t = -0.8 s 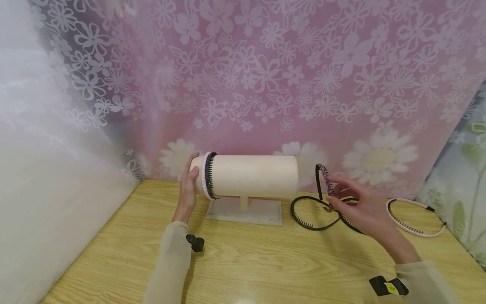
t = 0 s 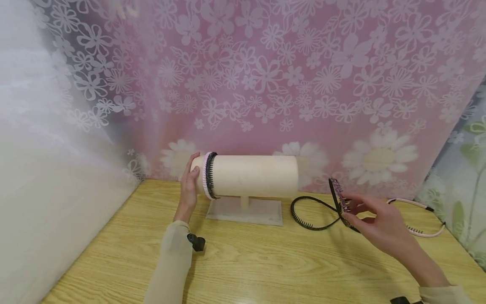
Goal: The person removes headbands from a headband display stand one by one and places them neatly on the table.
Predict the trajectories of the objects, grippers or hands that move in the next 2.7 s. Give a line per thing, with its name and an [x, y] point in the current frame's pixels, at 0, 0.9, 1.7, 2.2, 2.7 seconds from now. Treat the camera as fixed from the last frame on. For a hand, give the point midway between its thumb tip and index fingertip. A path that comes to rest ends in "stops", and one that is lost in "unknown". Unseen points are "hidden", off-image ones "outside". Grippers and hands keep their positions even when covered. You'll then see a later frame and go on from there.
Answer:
purple patterned toothed headband: [338, 198] [351, 218] [358, 229] [369, 240] [379, 250]
right hand: [346, 206] [357, 223] [366, 237] [376, 250] [384, 261]

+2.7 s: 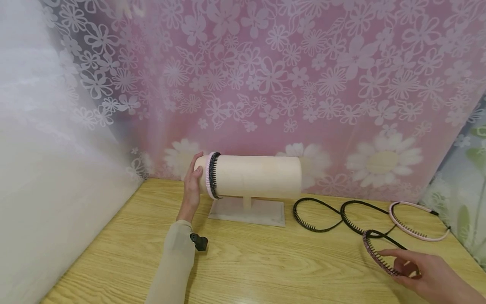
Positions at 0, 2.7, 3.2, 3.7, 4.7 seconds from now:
purple patterned toothed headband: [383, 253] hidden hidden [440, 261] [440, 261]

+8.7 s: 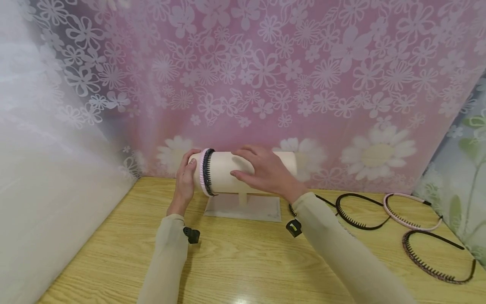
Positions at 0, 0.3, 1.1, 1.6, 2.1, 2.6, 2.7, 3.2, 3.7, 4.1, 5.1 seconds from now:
dark green-black toothed headband: [207, 171] [207, 171] [207, 171] [207, 172] [209, 172] [209, 171] [210, 172] [214, 172] [216, 172] [216, 173] [222, 173]
right hand: [238, 163] [233, 164] [219, 161] [213, 162] [214, 162] [214, 162] [214, 161] [217, 160] [220, 159] [219, 163] [223, 162]

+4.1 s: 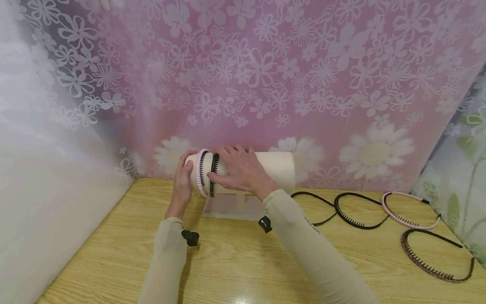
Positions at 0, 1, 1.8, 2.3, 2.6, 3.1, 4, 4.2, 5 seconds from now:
dark green-black toothed headband: [213, 173] [219, 173] [221, 174] [226, 173] [229, 173] [234, 173] [243, 173] [244, 173] [250, 173]
right hand: [216, 163] [220, 162] [222, 163] [228, 163] [231, 163] [235, 163] [243, 164] [245, 164] [251, 164]

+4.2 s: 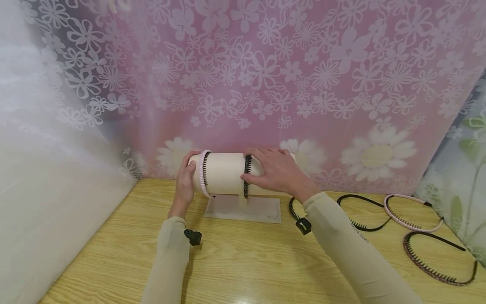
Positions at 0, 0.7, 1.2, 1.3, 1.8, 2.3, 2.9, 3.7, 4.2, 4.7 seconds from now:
dark green-black toothed headband: [247, 174] [252, 174] [257, 174] [257, 174] [262, 174] [266, 174] [271, 174] [278, 174] [281, 174] [285, 174]
right hand: [248, 165] [253, 165] [257, 165] [258, 165] [262, 166] [266, 167] [271, 167] [279, 167] [281, 167] [284, 167]

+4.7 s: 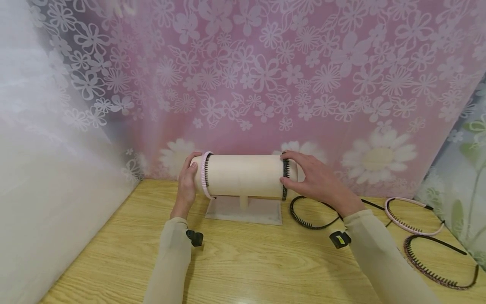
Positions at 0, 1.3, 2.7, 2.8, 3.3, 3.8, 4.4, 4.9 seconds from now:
dark green-black toothed headband: [286, 176] [294, 174] [294, 172] [294, 172] [295, 171] [300, 169] [308, 174] [319, 186]
right hand: [285, 169] [291, 167] [298, 175] [298, 175] [300, 176] [305, 176] [316, 185] [326, 197]

